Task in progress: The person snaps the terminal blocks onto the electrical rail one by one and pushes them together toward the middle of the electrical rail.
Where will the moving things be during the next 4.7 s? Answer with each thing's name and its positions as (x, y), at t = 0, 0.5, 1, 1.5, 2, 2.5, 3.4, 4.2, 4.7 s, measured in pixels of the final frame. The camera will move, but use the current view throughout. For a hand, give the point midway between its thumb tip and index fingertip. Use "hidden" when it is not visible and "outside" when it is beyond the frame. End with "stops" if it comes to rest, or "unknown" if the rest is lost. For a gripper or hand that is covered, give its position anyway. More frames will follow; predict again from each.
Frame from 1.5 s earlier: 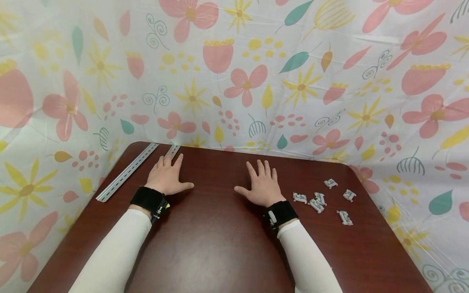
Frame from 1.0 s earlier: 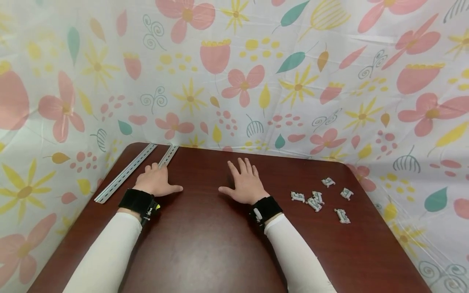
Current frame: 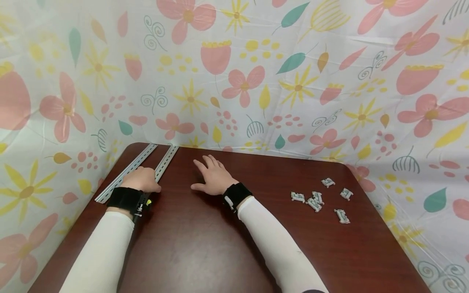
slotted metal rail: (158, 173) (157, 173) (160, 174) (162, 177) (165, 180) (169, 179) (190, 179) (205, 185) (211, 188)
left hand: (161, 189) (159, 188) (159, 188) (159, 187) (160, 186) (160, 185) (181, 181) (194, 187) (198, 190)
right hand: (200, 173) (188, 170) (183, 171) (183, 172) (187, 174) (193, 177) (216, 179) (233, 187) (240, 193)

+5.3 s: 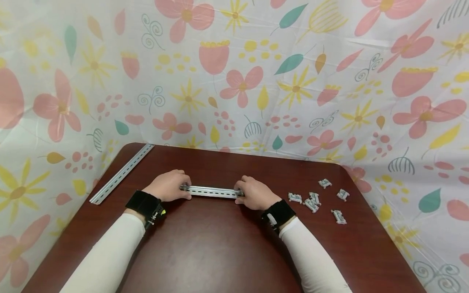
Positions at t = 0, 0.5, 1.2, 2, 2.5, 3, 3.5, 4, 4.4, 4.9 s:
slotted metal rail: (213, 192) (215, 195) (217, 197) stops
right hand: (242, 197) (245, 201) (249, 203) (250, 204) (258, 195) (282, 187) (294, 188) (296, 191) (297, 196) (298, 199)

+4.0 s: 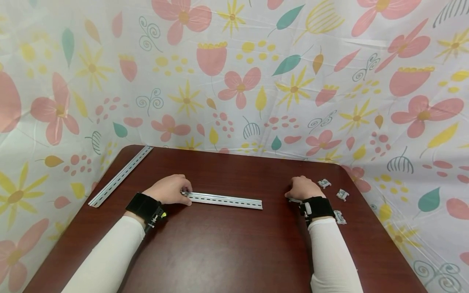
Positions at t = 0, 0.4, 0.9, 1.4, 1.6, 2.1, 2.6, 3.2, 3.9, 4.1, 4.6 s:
gray terminal block: (295, 199) (295, 199) (294, 199) (294, 199) hidden hidden hidden (257, 172) (239, 169) (234, 169) (227, 168)
right hand: (295, 191) (296, 196) (297, 199) (298, 198) (298, 197) (295, 191) (277, 183) (261, 175) (243, 168) (240, 167) (236, 164)

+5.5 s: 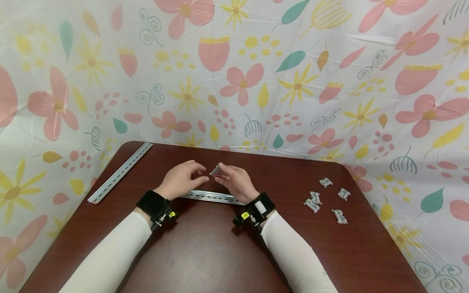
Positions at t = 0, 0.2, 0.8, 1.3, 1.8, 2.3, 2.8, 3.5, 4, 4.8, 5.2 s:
left hand: (214, 176) (215, 178) (215, 179) (213, 176) (214, 175) (215, 176) (214, 175) (215, 177) (215, 178) (213, 176) (215, 186)

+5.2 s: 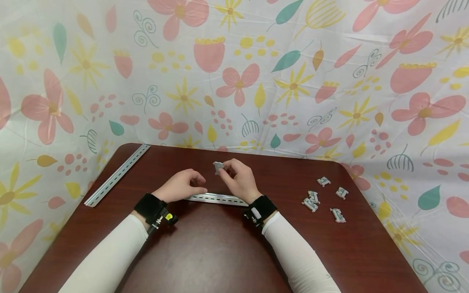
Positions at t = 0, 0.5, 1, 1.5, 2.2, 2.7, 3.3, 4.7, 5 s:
gray terminal block: (218, 167) (219, 172) (218, 176) (217, 179) (217, 184) (217, 187) (218, 188) hidden hidden
left hand: (212, 187) (208, 197) stops
right hand: (227, 170) (227, 174) (225, 178) (226, 184) (227, 189) (225, 192) (226, 193) (226, 199) (227, 200)

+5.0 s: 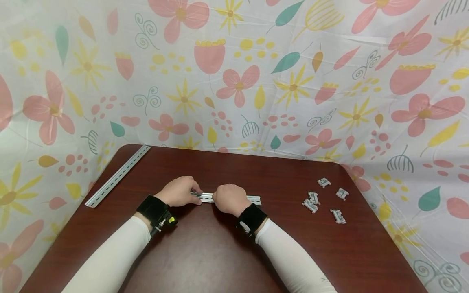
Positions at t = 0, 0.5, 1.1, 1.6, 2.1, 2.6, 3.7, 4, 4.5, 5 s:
right hand: (227, 201) (226, 204) (227, 201) (227, 200) (236, 186) (265, 173) (313, 176) (316, 178) (320, 183) (322, 184)

